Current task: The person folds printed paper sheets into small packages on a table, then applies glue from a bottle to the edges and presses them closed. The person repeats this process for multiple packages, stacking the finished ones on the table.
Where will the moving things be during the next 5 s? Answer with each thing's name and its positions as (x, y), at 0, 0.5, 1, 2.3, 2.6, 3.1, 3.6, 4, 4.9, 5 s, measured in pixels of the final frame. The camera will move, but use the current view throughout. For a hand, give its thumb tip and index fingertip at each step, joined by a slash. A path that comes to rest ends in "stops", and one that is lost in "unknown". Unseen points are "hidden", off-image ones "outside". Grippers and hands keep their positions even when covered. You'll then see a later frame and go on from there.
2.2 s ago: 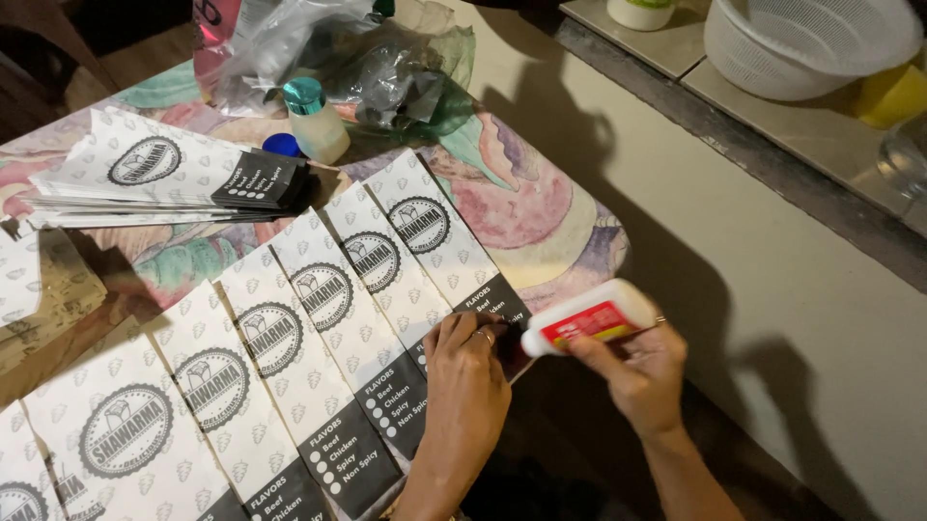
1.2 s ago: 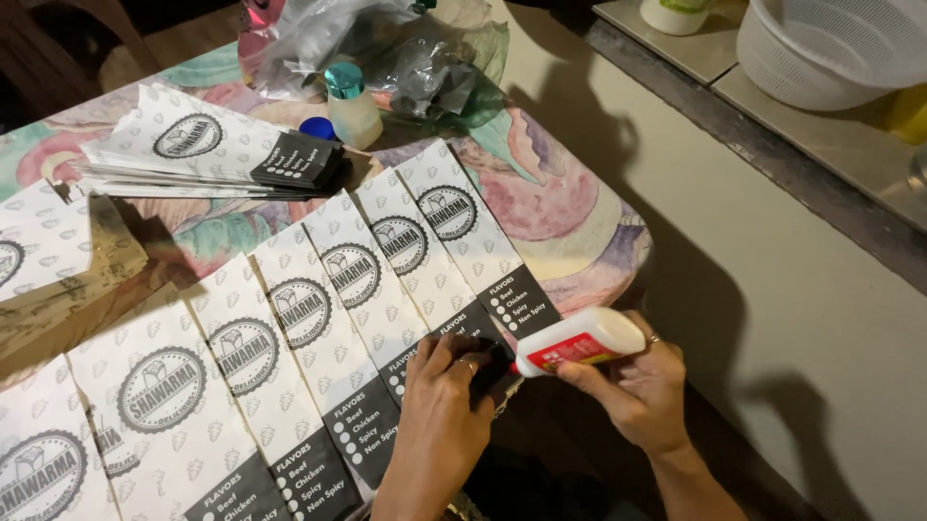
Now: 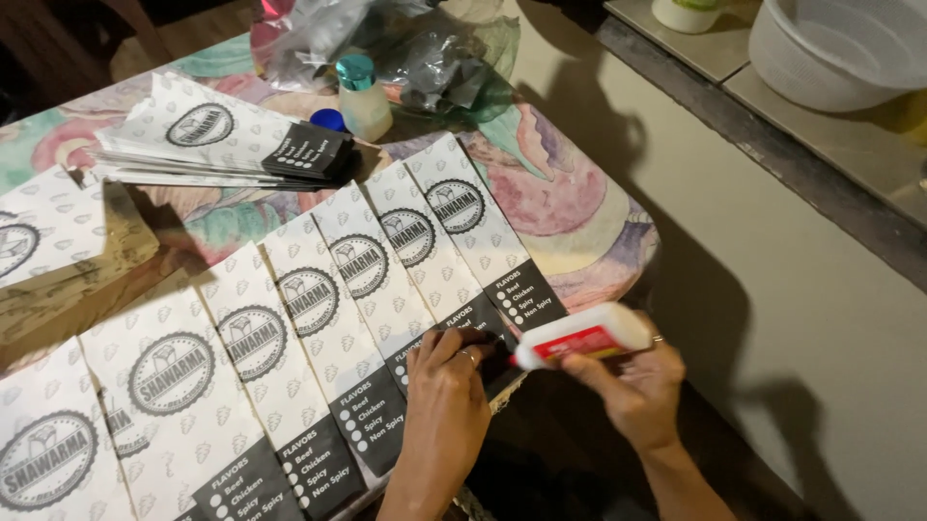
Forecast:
white glue bottle with red label: (584, 337) (590, 342) (501, 388) (574, 358) (499, 391) (455, 422) (458, 421) (515, 383) (393, 459) (425, 438)
left hand: (457, 379)/(492, 357) (453, 399)/(449, 384) (461, 422)/(453, 374) (394, 418)/(417, 387) (400, 448)/(394, 421) (399, 465)/(396, 422) (357, 473)/(393, 421) (390, 466)/(385, 422) (346, 512)/(322, 469) (345, 506)/(324, 471)
right hand: (565, 358)/(583, 333) (577, 365)/(592, 342) (487, 417)/(503, 367) (561, 378)/(576, 354) (490, 416)/(506, 384) (444, 451)/(461, 407) (446, 453)/(467, 403) (505, 405)/(526, 366) (382, 494)/(402, 445) (414, 467)/(436, 421)

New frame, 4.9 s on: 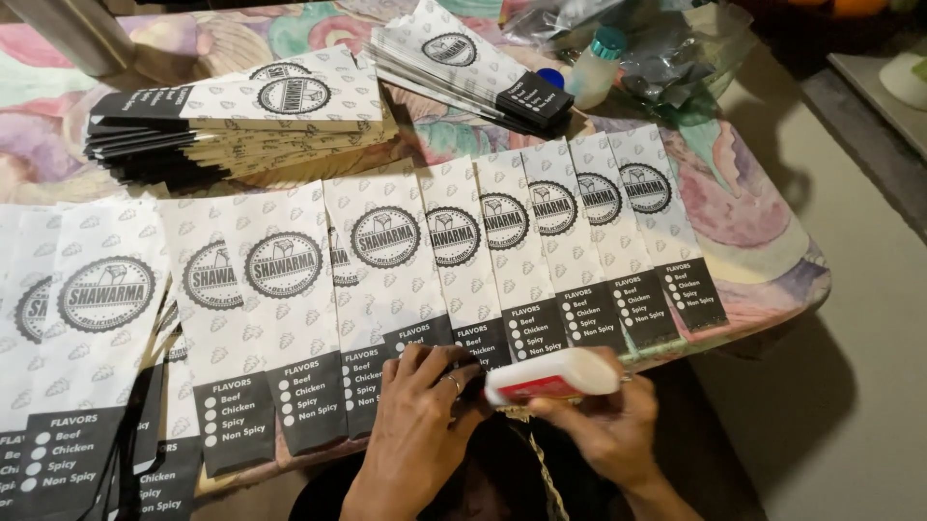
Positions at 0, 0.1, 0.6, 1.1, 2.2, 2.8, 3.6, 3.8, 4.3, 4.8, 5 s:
white glue bottle with red label: (552, 378) (578, 373) (544, 381) (622, 363) (545, 362) (514, 371) (456, 391) (427, 402) (481, 386) (479, 389) (511, 378)
left hand: (483, 409)/(476, 366) (486, 403)/(477, 368) (456, 388)/(477, 365) (477, 384)/(481, 365) (430, 398)/(424, 378) (391, 401)/(419, 365) (373, 435)/(365, 403) (366, 444)/(365, 400) (371, 422)/(365, 402) (336, 420)/(360, 401) (339, 419)/(339, 393)
right hand: (535, 402)/(563, 370) (561, 393)/(592, 363) (528, 405)/(552, 371) (611, 382)/(640, 353) (526, 387)/(554, 352) (501, 396)/(533, 360) (445, 420)/(466, 381) (413, 438)/(435, 388) (467, 413)/(497, 371) (466, 415)/(496, 372) (498, 398)/(526, 371)

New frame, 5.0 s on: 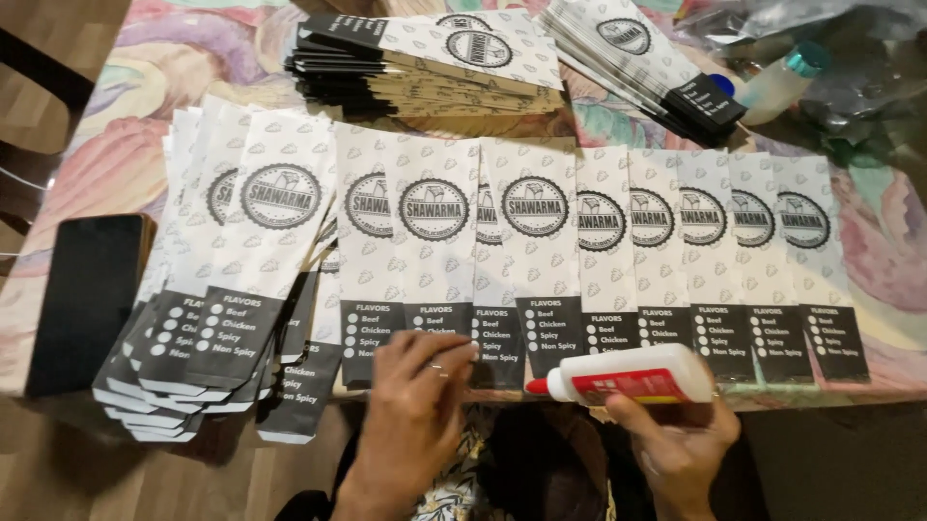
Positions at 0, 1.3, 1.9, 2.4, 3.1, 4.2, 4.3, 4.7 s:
white glue bottle with red label: (630, 378) (521, 362) (569, 354) (449, 348) (471, 353) (828, 354) (906, 350) (917, 315)
left hand: (468, 371)/(477, 346) (424, 373)/(422, 349) (360, 364)/(364, 342) (355, 387)/(348, 345) (359, 370)/(348, 346) unknown
right hand: (613, 394)/(647, 375) (500, 392)/(530, 353) (548, 376)/(588, 346) (427, 386)/(449, 339) (451, 388)/(475, 341) (850, 360)/(877, 338) outside outside

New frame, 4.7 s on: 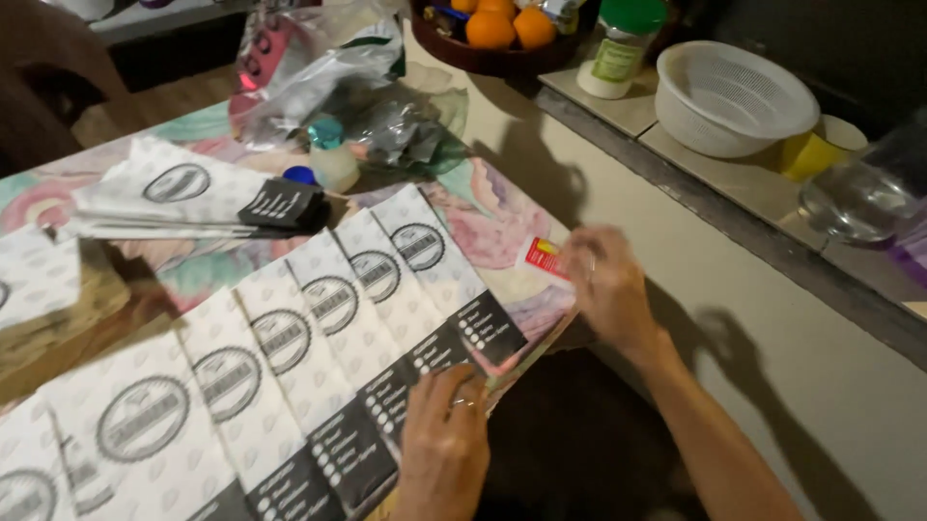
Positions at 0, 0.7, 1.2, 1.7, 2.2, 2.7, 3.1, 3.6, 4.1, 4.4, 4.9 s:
white glue bottle with red label: (552, 258) (580, 257) stops
printed shawarma paper bag: (445, 276) (467, 263) (466, 262) (463, 261) (466, 263) (466, 271) (477, 253) stops
printed shawarma paper bag: (403, 307) (403, 307) (403, 307) (403, 307) (403, 307) (403, 307) (403, 307) (427, 298) stops
left hand: (486, 386)/(485, 376) (524, 356)/(514, 341) (511, 353)/(513, 365) (498, 353)/(502, 345) (516, 351)/(511, 337) (502, 385)/(519, 341) (468, 403)/(463, 382) (486, 400)/(475, 387) (476, 390)/(473, 389) (470, 391)/(467, 384) (482, 380)/(467, 363)
right hand: (561, 267)/(558, 252) (542, 341)/(537, 325) (540, 328)/(542, 324) (523, 322)/(538, 307) (535, 317)/(537, 311) (548, 314)/(529, 308) (537, 326)/(523, 306) (507, 379)/(501, 368) (498, 364)/(505, 366) (485, 366)/(497, 349) (493, 357)/(495, 349)

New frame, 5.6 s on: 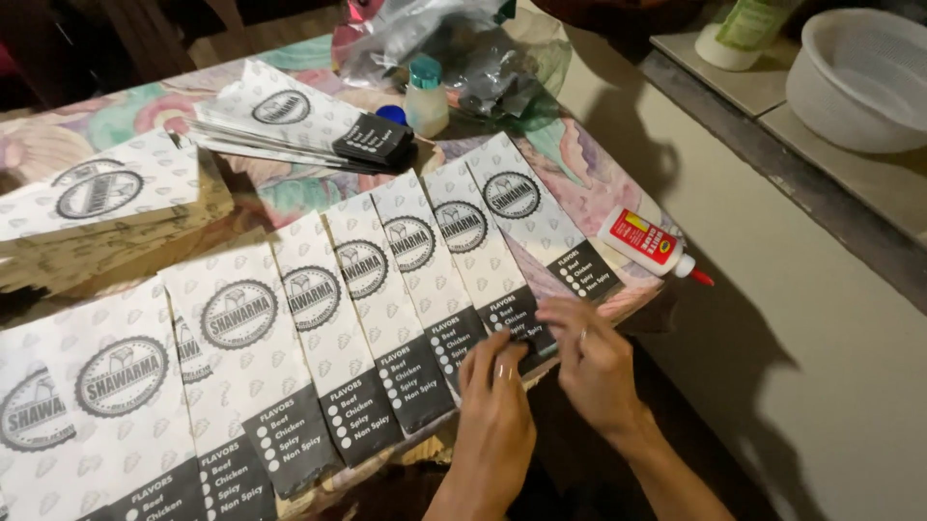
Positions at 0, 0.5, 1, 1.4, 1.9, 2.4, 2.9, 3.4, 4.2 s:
printed shawarma paper bag: (482, 260) (501, 244) stops
printed shawarma paper bag: (430, 282) (430, 282) (438, 284) (437, 284) (439, 286) (437, 285) (435, 284) (464, 257) (464, 257)
left hand: (513, 375)/(519, 355) (473, 398)/(463, 370) (480, 402)/(472, 391) (473, 386)/(465, 388) (462, 387)/(462, 373) (456, 391)/(466, 371) (432, 431)/(415, 406) (429, 431)/(414, 409) (425, 412)/(403, 412)
right hand: (552, 330)/(535, 314) (509, 374)/(491, 352) (508, 379)/(501, 371) (496, 365)/(507, 370) (492, 358)/(494, 348) (485, 365)/(486, 343) (502, 375)/(458, 359) (451, 416)/(437, 395) (435, 402)/(444, 393)

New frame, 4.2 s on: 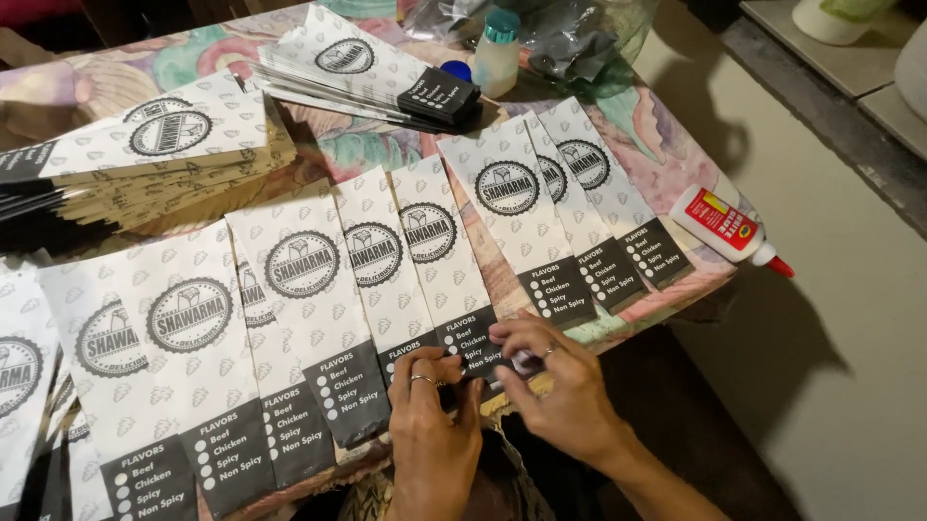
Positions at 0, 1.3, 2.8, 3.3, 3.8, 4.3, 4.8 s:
printed shawarma paper bag: (446, 276) (446, 279) (461, 261) stops
printed shawarma paper bag: (390, 305) (390, 305) (404, 307) stops
printed shawarma paper bag: (322, 317) (322, 317) (322, 317) (339, 310) (341, 316) (345, 320) (342, 324)
left hand: (477, 381)/(457, 378) (434, 430)/(419, 413) (421, 410)/(408, 402) (437, 397)/(420, 389) (417, 438)/(415, 415) (385, 446)/(371, 420) (364, 443)/(366, 450)
right hand: (491, 372)/(503, 363) (503, 380)/(472, 360) (443, 398)/(446, 377) (455, 390)/(445, 380) (479, 372)/(463, 358) (412, 438)/(395, 417) (411, 429)/(407, 422)

